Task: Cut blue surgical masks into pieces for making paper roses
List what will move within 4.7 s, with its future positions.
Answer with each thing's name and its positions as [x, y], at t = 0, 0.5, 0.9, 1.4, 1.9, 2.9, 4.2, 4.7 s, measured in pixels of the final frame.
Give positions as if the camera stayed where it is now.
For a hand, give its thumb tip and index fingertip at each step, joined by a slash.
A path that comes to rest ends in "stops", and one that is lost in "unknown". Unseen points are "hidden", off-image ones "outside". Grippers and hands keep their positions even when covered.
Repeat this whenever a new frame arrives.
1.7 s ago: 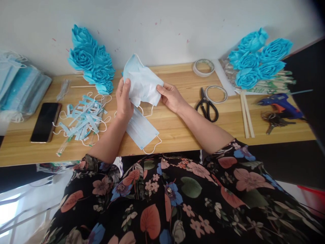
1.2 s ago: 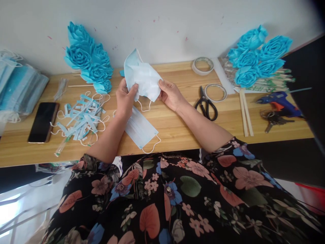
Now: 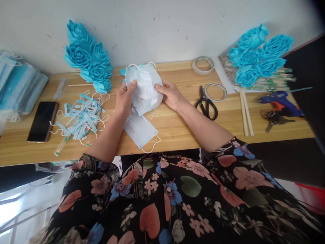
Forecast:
light blue surgical mask: [144, 87] [143, 88] [146, 90] [147, 97] [146, 97] [148, 95] [152, 107] [150, 89]
left hand: [135, 79]/[137, 83] [125, 75]/[134, 77] [130, 77]/[136, 80] [133, 78]/[138, 85] [132, 76]/[139, 80] [134, 77]/[136, 85] [152, 93]/[150, 98] [137, 80]/[133, 87]
right hand: [156, 83]/[153, 85] [162, 74]/[154, 81] [161, 74]/[156, 82] [158, 79]/[153, 86] [159, 78]/[155, 87] [164, 72]/[157, 81] [149, 93]/[154, 94] [160, 76]/[163, 85]

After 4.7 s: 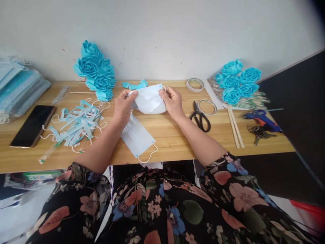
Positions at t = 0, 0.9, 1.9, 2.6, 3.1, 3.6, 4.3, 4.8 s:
light blue surgical mask: [150, 100] [150, 96] [148, 93] [153, 91] [154, 90] [152, 90] [146, 89] [162, 99]
left hand: [139, 91]/[134, 97] [135, 88]/[139, 92] [135, 86]/[134, 98] [139, 90]/[134, 102] [140, 91]/[136, 104] [144, 94]/[139, 101] [132, 85]/[132, 94] [124, 81]/[142, 92]
right hand: [159, 90]/[162, 98] [168, 83]/[168, 96] [171, 82]/[169, 96] [173, 80]/[166, 90] [179, 79]/[170, 90] [176, 81]/[167, 92] [161, 85]/[162, 93] [166, 84]/[164, 95]

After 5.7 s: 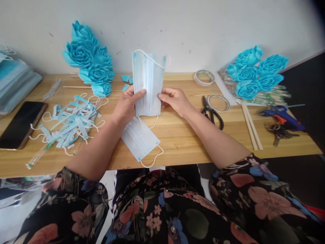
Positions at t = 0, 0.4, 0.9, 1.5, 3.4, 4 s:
light blue surgical mask: [148, 84] [155, 89] [149, 91] [147, 98] [158, 83] [157, 89]
left hand: [147, 90]/[148, 87] [146, 89]/[153, 89] [149, 90]/[148, 90] [141, 84]/[143, 89] [148, 90]/[142, 75] [151, 90]/[141, 74]
right hand: [157, 94]/[157, 97] [165, 88]/[161, 89] [164, 86]/[164, 96] [160, 87]/[163, 98] [172, 79]/[161, 83] [174, 77]/[165, 79]

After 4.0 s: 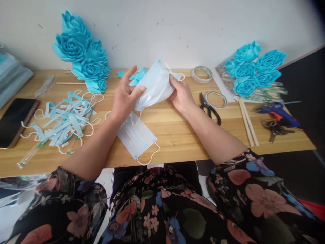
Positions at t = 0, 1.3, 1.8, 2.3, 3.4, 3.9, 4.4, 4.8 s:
light blue surgical mask: [153, 85] [154, 83] [156, 97] [151, 100] [149, 91] [159, 87] stops
left hand: [146, 86]/[137, 69] [147, 86]/[144, 79] unknown
right hand: [170, 72]/[161, 75] [163, 81]/[157, 82] [158, 91]/[153, 95] [159, 92]/[153, 96] [160, 85]/[159, 90] [174, 69]/[163, 77] stops

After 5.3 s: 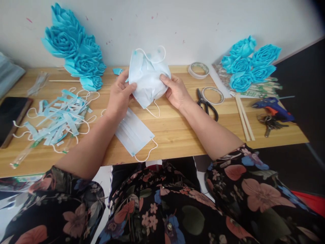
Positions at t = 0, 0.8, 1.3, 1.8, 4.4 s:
light blue surgical mask: [148, 77] [148, 89] [151, 94] [154, 77] [156, 70]
left hand: [140, 83]/[136, 71] [145, 90]/[142, 97] [147, 88]/[146, 97] [139, 81]/[140, 83] [118, 63]/[130, 74]
right hand: [162, 72]/[158, 77] [157, 79]/[156, 71] [161, 75]/[157, 78] [171, 63]/[165, 66] [178, 63]/[165, 71]

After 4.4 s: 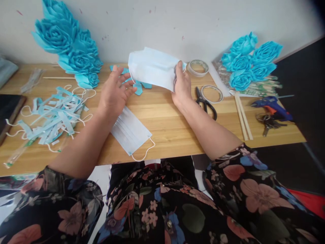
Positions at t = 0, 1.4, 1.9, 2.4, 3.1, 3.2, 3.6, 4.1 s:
light blue surgical mask: [154, 68] [128, 78] [125, 76] [131, 74] [127, 75] [127, 76] [127, 77] [116, 79]
right hand: [177, 61]/[164, 68] [143, 92]/[148, 94] [143, 92]/[148, 97] [153, 76]/[154, 85] [151, 74]/[158, 87] [151, 75]/[157, 87] [156, 71]/[158, 89] [163, 67]/[157, 68]

